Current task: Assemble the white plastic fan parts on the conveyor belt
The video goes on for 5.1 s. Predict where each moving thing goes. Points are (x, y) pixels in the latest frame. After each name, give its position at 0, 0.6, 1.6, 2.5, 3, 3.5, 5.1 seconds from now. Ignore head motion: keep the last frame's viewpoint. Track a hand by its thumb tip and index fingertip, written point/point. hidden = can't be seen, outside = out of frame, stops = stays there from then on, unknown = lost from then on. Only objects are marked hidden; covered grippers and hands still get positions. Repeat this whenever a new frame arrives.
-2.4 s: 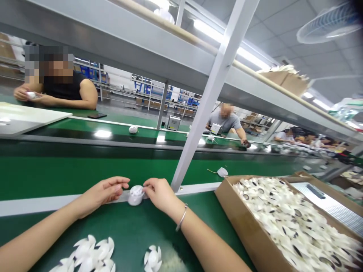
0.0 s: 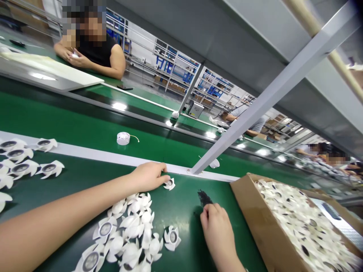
white round fan housing with wire: (214, 163) (214, 163) (214, 163) (177, 175) (174, 175) (174, 184) (181, 122)
left hand: (169, 178)/(165, 176) (168, 192)/(169, 183) (168, 192)/(170, 183) (171, 161)/(167, 168) (171, 169)/(167, 168) (168, 154)/(165, 159) unknown
right hand: (207, 209)/(204, 214) (174, 184)/(172, 188) (177, 181)/(175, 179) (178, 184)/(179, 178) (167, 183)/(166, 177) (170, 187)/(168, 180) (182, 188)/(169, 194)

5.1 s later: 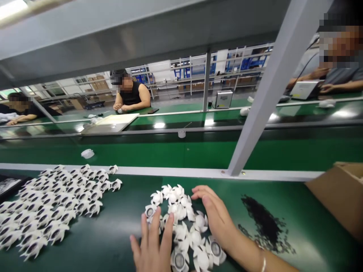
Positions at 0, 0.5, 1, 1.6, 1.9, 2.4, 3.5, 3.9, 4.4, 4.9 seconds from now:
white round fan housing with wire: (182, 134) (182, 134) (182, 134) (163, 138) (164, 145) (158, 146) hidden hidden (122, 151) (122, 151)
right hand: (205, 198)/(193, 204) (200, 200)/(191, 208) (193, 200)/(188, 208) (192, 204)/(188, 210) (191, 207)/(187, 212) (190, 209)/(187, 209) (191, 213)/(188, 208) stops

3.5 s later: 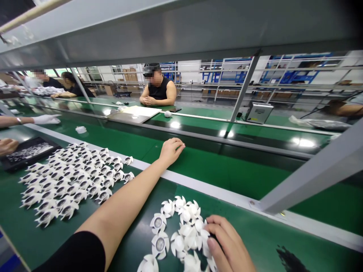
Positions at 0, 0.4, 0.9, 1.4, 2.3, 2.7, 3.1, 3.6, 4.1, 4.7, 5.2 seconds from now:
white fan impeller: hidden hidden hidden hidden hidden hidden hidden (194, 208) (206, 207) (223, 213) (217, 211)
left hand: (184, 146)/(185, 146) (181, 146)/(181, 146) (179, 145)/(181, 146) (179, 146)/(180, 147) (181, 149)/(182, 148) (181, 150)/(183, 149) (201, 173)/(203, 171) (193, 219)/(196, 206) (205, 215)/(205, 210) (231, 226)/(235, 220) (213, 215)/(221, 210)
right hand: (209, 239)/(205, 231) (208, 238)/(205, 231) (208, 239)/(204, 231) (208, 239)/(205, 230) (208, 240)/(204, 231) (208, 240)/(205, 231) (210, 241)/(205, 232) (294, 246)/(285, 243) outside outside (226, 213)/(224, 217)

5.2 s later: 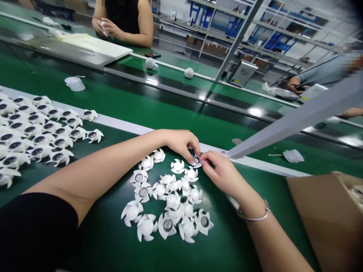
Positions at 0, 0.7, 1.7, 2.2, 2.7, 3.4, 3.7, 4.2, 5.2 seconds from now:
white round fan housing with wire: (293, 156) (293, 156) (292, 158) (205, 164) (207, 178) (208, 131) stops
white fan impeller: (196, 160) (197, 158) (205, 164) hidden hidden hidden hidden hidden hidden
white fan impeller: (178, 166) (178, 166) (178, 166) (178, 166) (178, 166) (185, 164) (199, 156) (205, 162) (208, 178)
left hand: (192, 164)/(199, 159) (191, 163)/(199, 158) (202, 162)/(209, 154) (208, 161)/(205, 153) (198, 167)/(196, 158) (182, 167)/(190, 164) (196, 160)/(204, 160) (198, 160)/(206, 164) (201, 183)/(209, 177)
right hand: (204, 161)/(201, 164) (197, 164)/(194, 164) (283, 159)/(297, 149) (209, 172)/(206, 165) (210, 184)/(207, 181) (237, 176)/(235, 178) (237, 201)/(236, 209) (232, 198)/(232, 209) (213, 180)/(213, 184)

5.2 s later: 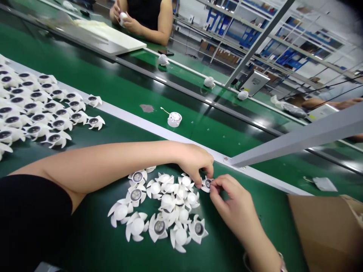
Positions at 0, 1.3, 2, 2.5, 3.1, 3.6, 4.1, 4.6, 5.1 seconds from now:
white round fan housing with wire: (324, 184) (324, 184) (324, 184) (278, 187) (236, 189) (213, 174) (208, 174) (205, 182) (203, 177)
white fan impeller: (208, 184) (207, 184) (207, 182) (208, 182) (207, 174) hidden hidden hidden hidden
left hand: (200, 188)/(209, 182) (198, 184)/(210, 181) (199, 185)/(211, 179) (199, 184)/(211, 180) (198, 181)/(214, 169) (204, 181)/(218, 166) (208, 177)/(213, 171) (209, 175)/(209, 172) (208, 175)/(211, 168)
right hand: (213, 187)/(212, 190) (269, 180)/(270, 176) (270, 164)/(273, 161) (270, 158)/(269, 160) (277, 161)/(273, 163) (239, 159)/(232, 159) (215, 173)/(214, 165) (203, 188)/(209, 175) (205, 187)/(203, 182)

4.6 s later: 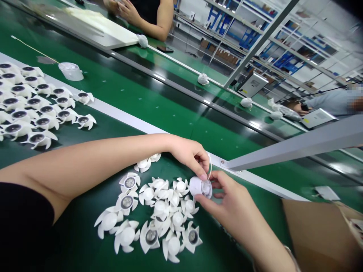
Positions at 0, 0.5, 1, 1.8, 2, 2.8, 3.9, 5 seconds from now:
white round fan housing with wire: (201, 188) (199, 184) (200, 183) (207, 135) stops
white fan impeller: hidden hidden hidden (184, 188) (193, 181) (202, 178) stops
left hand: (206, 181)/(205, 177) (204, 180)/(208, 172) (200, 180)/(200, 171) (181, 187)/(188, 191) (189, 185)/(193, 186) (198, 187)/(204, 176) (199, 186)/(205, 173) (209, 172)/(216, 151)
right hand: (199, 193)/(205, 180) (201, 193)/(199, 188) (201, 193)/(203, 191) (232, 216)/(233, 229) (228, 211)/(227, 223) (221, 184)/(221, 190) (266, 177)/(266, 183) unknown

